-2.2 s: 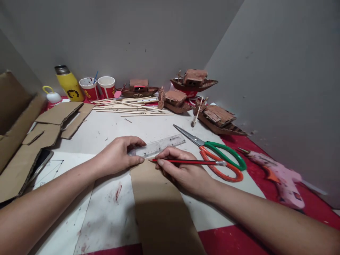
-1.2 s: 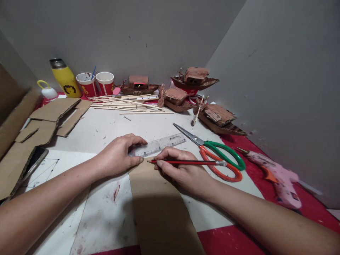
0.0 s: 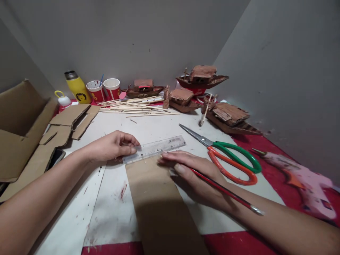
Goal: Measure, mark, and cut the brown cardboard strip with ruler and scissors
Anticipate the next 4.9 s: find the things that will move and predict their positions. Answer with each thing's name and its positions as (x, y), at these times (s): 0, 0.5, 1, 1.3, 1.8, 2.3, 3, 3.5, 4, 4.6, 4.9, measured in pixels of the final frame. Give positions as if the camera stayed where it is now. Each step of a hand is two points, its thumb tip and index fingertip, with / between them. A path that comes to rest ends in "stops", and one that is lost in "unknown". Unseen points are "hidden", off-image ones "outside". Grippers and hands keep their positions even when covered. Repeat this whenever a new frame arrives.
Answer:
clear plastic ruler: (154, 149) (158, 138) (161, 141) (164, 144) (161, 149) (161, 149) (162, 151) (161, 151) (160, 151) (156, 151) (155, 151)
red and black pencil: (218, 186) (183, 178) (196, 190) (199, 194) (197, 194) (196, 195) (196, 196) (196, 195) (202, 200) (182, 162) (181, 164)
left hand: (141, 152)/(140, 152) (142, 145)/(135, 144) (143, 148)/(135, 147) (141, 152)/(135, 149) (142, 155)/(137, 154) stops
right hand: (175, 167)/(161, 159) (162, 169)/(153, 158) (172, 172)/(160, 163) (170, 177)/(159, 170) (169, 176)/(159, 171) (169, 176)/(159, 171) (169, 176)/(160, 171) (168, 176)/(158, 171) (172, 177)/(160, 173) (149, 159)/(148, 162) (149, 162)/(150, 166)

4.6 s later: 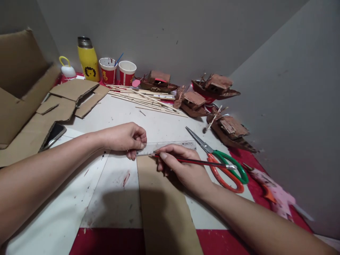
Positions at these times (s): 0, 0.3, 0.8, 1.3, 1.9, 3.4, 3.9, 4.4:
clear plastic ruler: (165, 147) (164, 146) (164, 146) (164, 146) (164, 146) (164, 146) (168, 141) (197, 140)
red and black pencil: (192, 161) (191, 163) (189, 164) (189, 163) (189, 163) (188, 164) (224, 163) (231, 228)
left hand: (147, 150)/(145, 147) (146, 149)/(145, 148) (145, 149)/(145, 148) (145, 149)/(145, 148) (144, 149)/(145, 148) (147, 150)/(145, 148) (150, 144)/(146, 142) (173, 147)/(167, 141)
right hand: (158, 153)/(154, 155) (156, 155)/(156, 160) (156, 155)/(154, 159) (155, 155)/(154, 161) (155, 155)/(153, 160) (156, 156)/(153, 161) (185, 141)/(175, 141) (187, 202)/(178, 197)

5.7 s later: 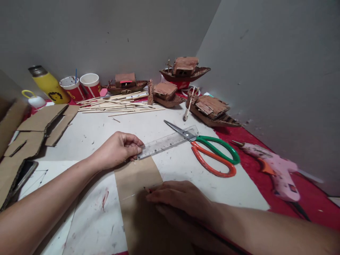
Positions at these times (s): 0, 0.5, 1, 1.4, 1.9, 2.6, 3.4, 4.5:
clear plastic ruler: (166, 142) (166, 143) (165, 145) (164, 145) (165, 146) (160, 146) stops
red and black pencil: (197, 225) (250, 187) (236, 164) (242, 163) (272, 182) (177, 160) (176, 166) (178, 165)
scissors with green and orange handles: (199, 143) (200, 141) (202, 138) stops
right hand: (161, 208)/(147, 204) (213, 161)/(208, 153) (214, 151)/(212, 146) (218, 149)/(218, 144) (210, 163)/(189, 152) (144, 161)/(147, 164) (145, 163)/(144, 166) (146, 164)/(146, 168)

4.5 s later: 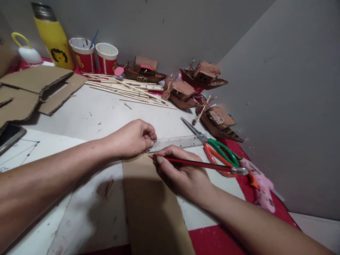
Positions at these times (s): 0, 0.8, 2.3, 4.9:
clear plastic ruler: (177, 143) (178, 142) (185, 128) (112, 197)
red and black pencil: (197, 164) (197, 163) (244, 189) (241, 228)
left hand: (152, 144)/(156, 147) (152, 144)/(156, 147) (157, 137)/(154, 133) outside/(204, 230)
right hand: (158, 157)/(157, 161) (159, 156)/(157, 161) (197, 149)/(184, 142) (182, 232)/(175, 230)

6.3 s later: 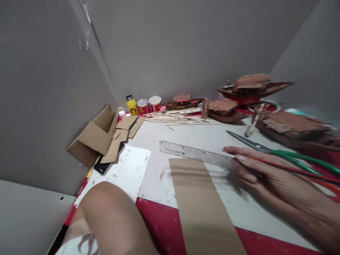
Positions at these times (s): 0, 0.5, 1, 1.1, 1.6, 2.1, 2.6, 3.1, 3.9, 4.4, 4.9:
clear plastic ruler: (195, 154) (199, 138) (195, 147) (191, 148) (178, 151) (182, 148) (182, 154) (193, 180) (194, 185) (193, 180) (191, 180)
red and black pencil: (287, 168) (293, 180) (278, 216) (276, 213) (282, 200) (251, 196) (250, 200) (250, 201) (260, 188) (257, 186) (238, 183)
right hand: (234, 158)/(226, 150) (236, 162)/(224, 146) (227, 185)/(216, 162) (226, 183)/(215, 161) (226, 168)/(213, 159) (213, 182)/(212, 155) (216, 183)/(207, 162) (219, 191)/(205, 171) (223, 169)/(213, 161) (220, 167)/(212, 161) (213, 177)/(207, 162)

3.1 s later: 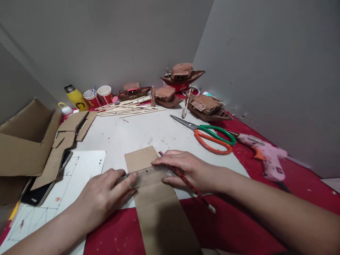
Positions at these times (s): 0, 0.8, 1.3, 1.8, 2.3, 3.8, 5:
clear plastic ruler: (143, 177) (147, 179) (145, 174) (144, 174) (135, 177) (138, 176) (142, 170)
red and black pencil: (185, 181) (191, 166) (189, 164) (178, 164) (178, 166) (188, 163) (175, 141)
left hand: (130, 188)/(135, 175) (137, 191)/(143, 175) (138, 184)/(142, 172) (137, 184)/(143, 172) (126, 184)/(136, 175) (125, 184)/(135, 177) (133, 185)/(143, 176)
right hand: (165, 179)/(152, 164) (167, 155)/(159, 150) (165, 153)/(159, 149) (161, 164)/(156, 152) (161, 163)/(156, 152) (166, 155)/(160, 148) (152, 148)/(150, 152)

